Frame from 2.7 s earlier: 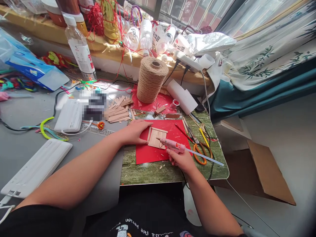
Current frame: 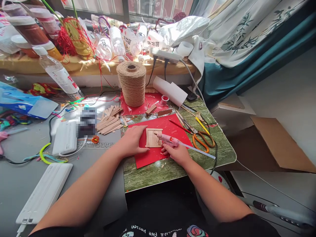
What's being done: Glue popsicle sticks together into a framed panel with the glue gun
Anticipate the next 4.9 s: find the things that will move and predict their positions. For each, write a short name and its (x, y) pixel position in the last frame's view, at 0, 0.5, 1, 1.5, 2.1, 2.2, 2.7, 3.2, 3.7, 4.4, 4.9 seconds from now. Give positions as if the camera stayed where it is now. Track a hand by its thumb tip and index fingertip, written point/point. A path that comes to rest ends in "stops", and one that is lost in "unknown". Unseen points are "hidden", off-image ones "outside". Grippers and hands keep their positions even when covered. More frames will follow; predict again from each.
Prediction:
left hand: (149, 149)/(149, 127) (149, 147)/(148, 126) (149, 146)/(149, 125) (142, 132)/(144, 133) (148, 140)/(149, 137) (148, 140)/(149, 137) (150, 141)/(150, 136) (150, 141)/(150, 136) (142, 131)/(144, 129) (149, 140)/(144, 142) (149, 141)/(144, 142)

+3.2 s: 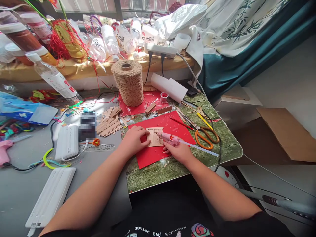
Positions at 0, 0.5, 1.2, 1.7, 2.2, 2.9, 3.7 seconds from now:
left hand: (150, 141)/(151, 135) (142, 131)/(143, 129) (150, 140)/(145, 141) (149, 140)/(144, 142) (147, 138)/(148, 131) (148, 142)/(149, 132) (146, 139)/(147, 132)

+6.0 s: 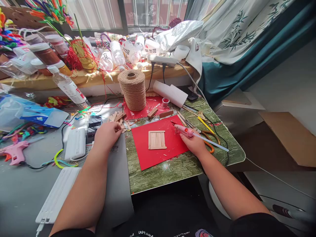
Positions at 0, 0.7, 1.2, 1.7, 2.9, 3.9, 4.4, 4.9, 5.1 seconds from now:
pink hot glue gun: hidden hidden (181, 133) (180, 133) (179, 134) (184, 145) stops
left hand: (121, 130)/(120, 132) (140, 136)/(140, 134) stops

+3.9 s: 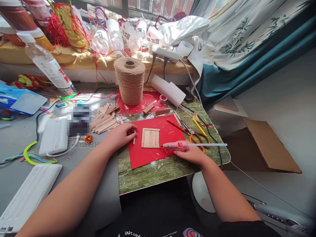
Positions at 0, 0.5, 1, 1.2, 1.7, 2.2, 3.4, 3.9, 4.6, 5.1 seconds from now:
pink hot glue gun: (178, 145) (178, 146) (178, 146) (178, 145) (178, 145) (182, 144) (178, 129) stops
single popsicle stick: (134, 138) (134, 138) (134, 138) (134, 138) (134, 139) (132, 131) (132, 132) (153, 143) (161, 139) (156, 139)
left hand: (136, 134)/(137, 131) (136, 134)/(137, 131) (136, 134)/(137, 131) (136, 134)/(137, 131) (136, 134)/(137, 131) (133, 127)/(134, 123) (134, 127)/(134, 124) (155, 140)/(147, 139) (152, 149)/(154, 130) (149, 150)/(150, 131)
right hand: (174, 153)/(166, 144) (175, 154)/(166, 146) (176, 153)/(165, 146) (176, 154)/(166, 146) (176, 153)/(168, 147) (177, 151)/(171, 144) (178, 135)/(183, 130) (154, 141)/(153, 140) (160, 135)/(162, 136) (156, 136)/(156, 135)

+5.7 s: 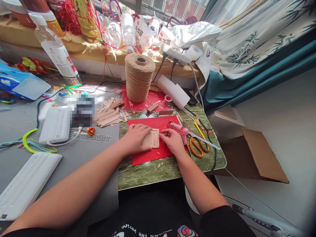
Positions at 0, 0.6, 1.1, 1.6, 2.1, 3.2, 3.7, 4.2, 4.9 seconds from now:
left hand: (152, 149)/(154, 131) (152, 149)/(153, 131) (152, 148)/(153, 129) (152, 148)/(153, 129) (151, 148)/(152, 129) (152, 148)/(153, 129) (152, 148)/(154, 128) (151, 148)/(153, 128) (136, 117)/(134, 113)
right hand: (160, 134)/(161, 133) (160, 142)/(157, 137) (159, 143)/(157, 137) (159, 143)/(157, 139) (159, 143)/(155, 134) (158, 146)/(156, 133) (160, 142)/(158, 132) (157, 140)/(155, 130) (163, 141)/(161, 130)

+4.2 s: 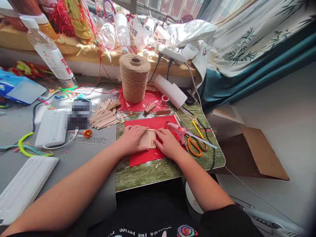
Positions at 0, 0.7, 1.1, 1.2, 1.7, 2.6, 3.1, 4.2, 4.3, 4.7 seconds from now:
square popsicle stick panel: (148, 138) (147, 138) (147, 139) (146, 140) (145, 140) (148, 136) (146, 135) (143, 128) (144, 127) (149, 128)
left hand: (149, 149)/(150, 129) (131, 118)/(130, 115) (140, 137)/(134, 138) (139, 137)/(135, 138) (139, 134)/(141, 129) (145, 133)/(144, 127) (142, 129)/(140, 128) (134, 120)/(131, 121) (135, 121)/(132, 122) (139, 127)/(136, 129)
right hand: (154, 140)/(152, 131) (160, 141)/(157, 130) (159, 143)/(154, 129) (158, 145)/(155, 131) (153, 148)/(152, 136) (158, 135)/(156, 132) (165, 129)/(163, 131) (152, 133)/(150, 134) (153, 131)/(153, 133) (162, 127)/(159, 129)

